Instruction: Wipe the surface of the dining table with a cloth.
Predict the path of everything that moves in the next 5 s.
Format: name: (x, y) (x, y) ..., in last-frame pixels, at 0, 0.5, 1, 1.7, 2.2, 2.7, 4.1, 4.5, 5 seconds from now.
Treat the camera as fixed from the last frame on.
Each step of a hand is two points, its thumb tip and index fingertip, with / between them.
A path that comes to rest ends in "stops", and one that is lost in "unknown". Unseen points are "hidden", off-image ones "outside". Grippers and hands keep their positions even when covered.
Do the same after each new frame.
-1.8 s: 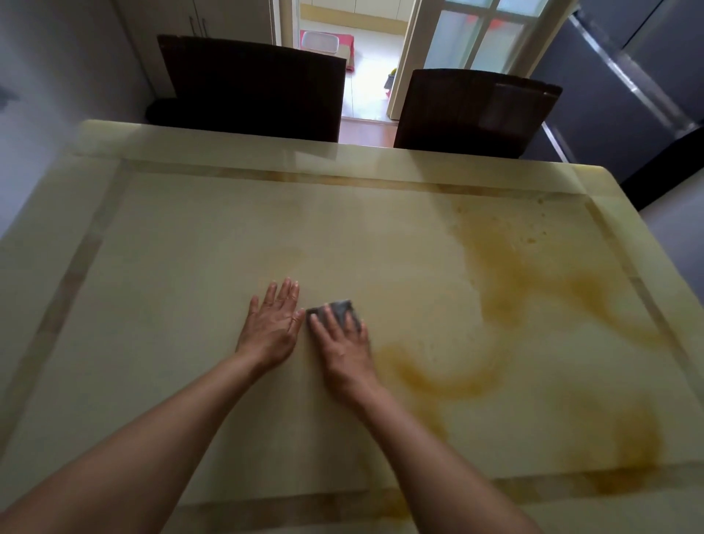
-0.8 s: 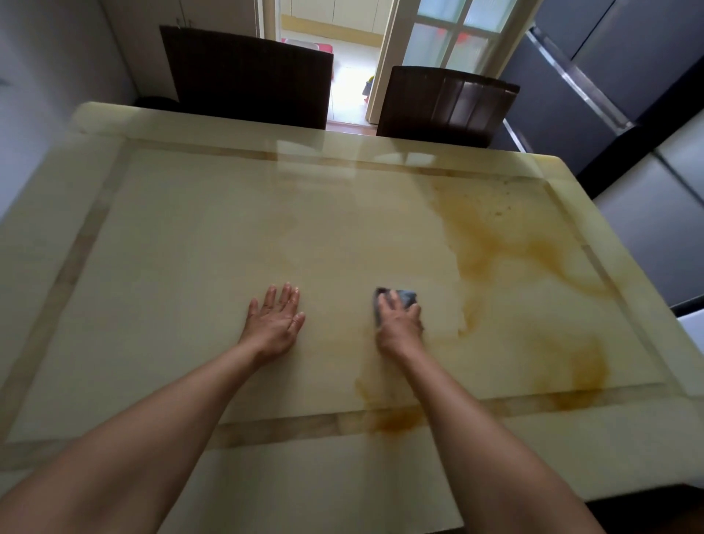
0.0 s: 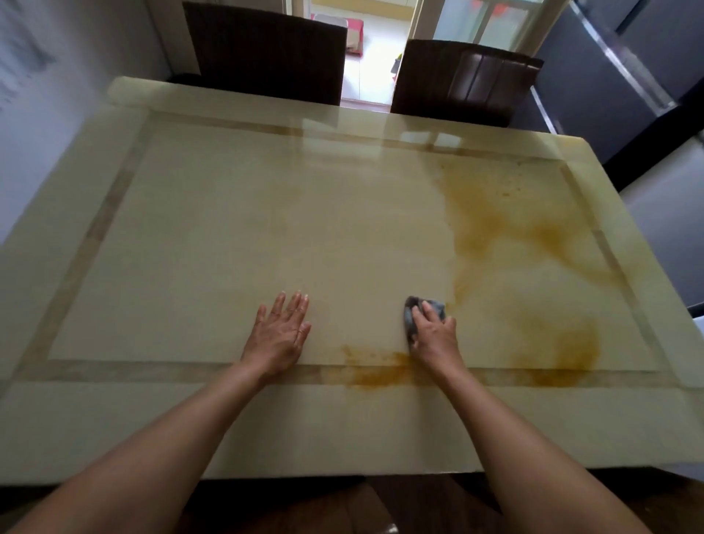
gray cleaning cloth: (424, 313) (340, 341) (392, 372) (326, 409) (398, 448) (496, 440) (516, 347) (553, 346) (438, 325)
left hand: (306, 321)/(303, 292) (302, 325)/(299, 301) (289, 364)/(288, 333) (295, 380)/(292, 347) (351, 372)/(347, 339) (442, 374)/(430, 342) (431, 338)/(418, 311) (432, 339)/(420, 313) (423, 312)/(412, 289)
right hand: (415, 333)/(413, 303) (335, 366)/(329, 331) (386, 400)/(381, 370) (311, 431)/(308, 396) (394, 442)/(391, 412) (499, 443)/(487, 411) (519, 366)/(501, 333) (557, 378)/(537, 339) (433, 359)/(413, 331)

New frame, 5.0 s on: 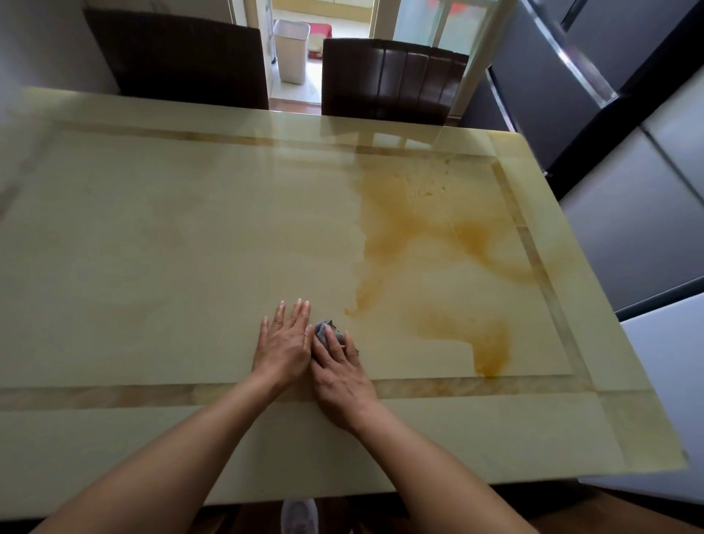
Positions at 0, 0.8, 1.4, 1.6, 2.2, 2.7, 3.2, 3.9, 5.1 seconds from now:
gray cleaning cloth: (329, 336) (439, 298) (373, 253) (425, 249) (377, 260) (391, 219) (436, 218) (367, 187) (398, 162)
left hand: (310, 322)/(305, 297) (330, 314)/(313, 287) (316, 267)/(308, 243) (326, 260)/(317, 237) (327, 256)/(319, 236) (325, 224)/(321, 203) (327, 225)/(323, 203) (333, 187)/(328, 172) (336, 182)/(329, 166)
right hand: (317, 373)/(304, 342) (434, 322)/(425, 292) (372, 272)/(361, 245) (425, 267)/(414, 242) (379, 293)/(362, 277) (388, 236)/(378, 211) (429, 239)/(426, 211) (362, 199)/(356, 179) (395, 176)/(388, 154)

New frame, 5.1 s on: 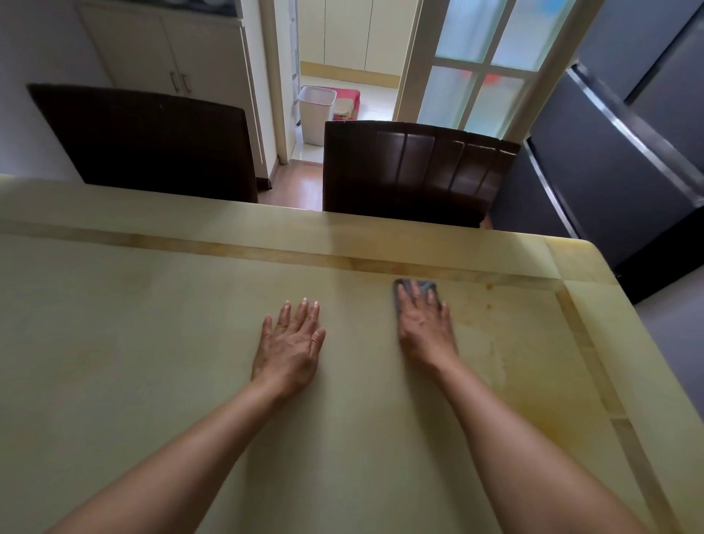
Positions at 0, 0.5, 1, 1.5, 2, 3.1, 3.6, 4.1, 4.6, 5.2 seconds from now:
gray cleaning cloth: (417, 293) (414, 281) (362, 247) (421, 250) (321, 219) (471, 242) (572, 252) (540, 249) (604, 266) (437, 299)
left hand: (319, 327)/(312, 296) (315, 295)/(306, 265) (312, 298)/(306, 264) (313, 297)/(306, 264) (313, 299)/(308, 262) (397, 286)/(391, 260) (395, 287)/(386, 261) (399, 287)/(391, 260) (396, 288)/(390, 262) (404, 298)/(394, 269)
right hand: (411, 314)/(402, 278) (402, 305)/(400, 265) (358, 267)/(348, 232) (413, 267)/(412, 235) (315, 233)/(307, 210) (462, 261)/(455, 230) (560, 261)/(559, 240) (529, 264)/(519, 240) (590, 275)/(591, 254) (451, 335)/(419, 295)

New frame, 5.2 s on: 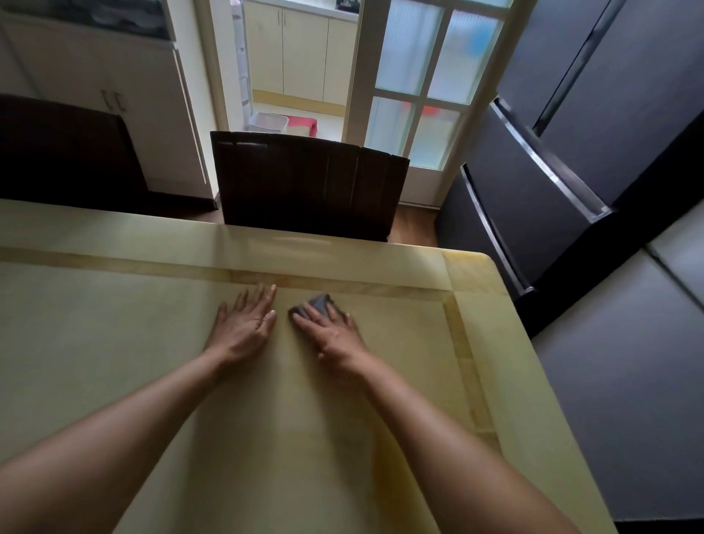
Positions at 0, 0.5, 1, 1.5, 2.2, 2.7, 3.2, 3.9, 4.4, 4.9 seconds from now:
gray cleaning cloth: (313, 310) (485, 321) (436, 331) (285, 386) (541, 421) (423, 408) (286, 505) (614, 533) outside outside
left hand: (274, 310)/(270, 280) (270, 346)/(266, 310) (274, 348)/(274, 315) (262, 381)/(262, 344) (272, 407)/(273, 369) (238, 435)/(241, 391) (267, 509)/(269, 446) outside/(302, 481) outside/(268, 528) outside
right hand: (326, 349)/(296, 307) (472, 336)/(473, 306) (423, 348)/(420, 317) (270, 424)/(257, 379) (518, 434)/(531, 401) (411, 437)/(404, 385) outside/(250, 497) outside/(594, 501) outside/(353, 517) outside

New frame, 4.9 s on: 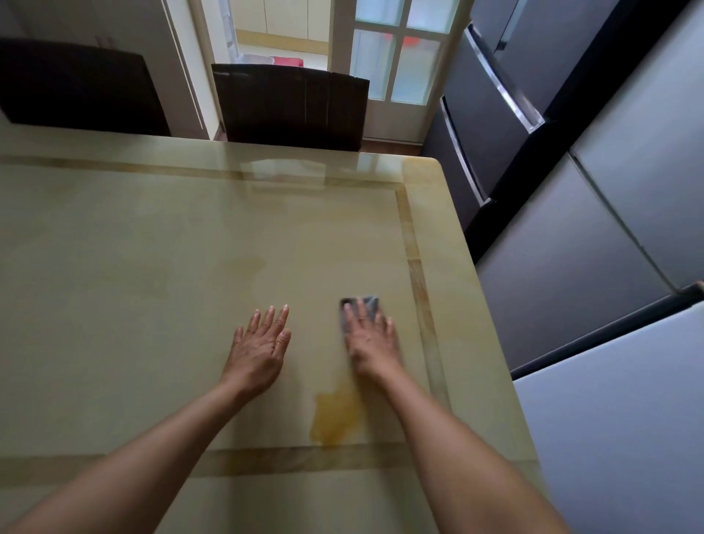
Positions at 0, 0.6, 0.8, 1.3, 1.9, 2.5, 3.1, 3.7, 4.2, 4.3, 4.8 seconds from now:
gray cleaning cloth: (360, 310) (460, 354) (348, 359) (335, 393) (516, 436) (247, 488) (528, 484) (326, 511) outside outside outside
left hand: (286, 329)/(281, 302) (280, 352)/(277, 322) (272, 361)/(269, 331) (267, 383)/(266, 350) (286, 406)/(284, 369) (243, 429)/(243, 389) (333, 460)/(327, 416) (292, 471)/(288, 426) (336, 484)/(329, 438) (358, 491)/(349, 441) (438, 505)/(425, 450)
right hand: (359, 334)/(348, 300) (443, 368)/(451, 340) (344, 387)/(336, 347) (323, 423)/(320, 382) (485, 446)/(500, 412) outside/(223, 486) (527, 514)/(513, 455) outside/(310, 495) outside/(425, 509) outside/(461, 512) outside

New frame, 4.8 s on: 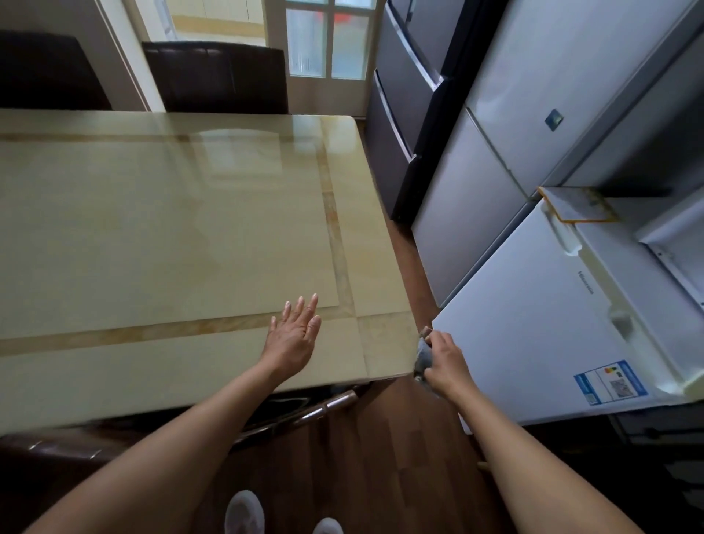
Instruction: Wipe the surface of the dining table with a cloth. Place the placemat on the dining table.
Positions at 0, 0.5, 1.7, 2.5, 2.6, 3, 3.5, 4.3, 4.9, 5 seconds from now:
gray cleaning cloth: (425, 360) (408, 346) outside outside outside outside outside stops
left hand: (317, 316)/(313, 292) (402, 340)/(406, 332) outside outside outside outside outside outside outside outside
right hand: (421, 374)/(425, 342) (403, 352)/(428, 308) outside outside outside outside unknown

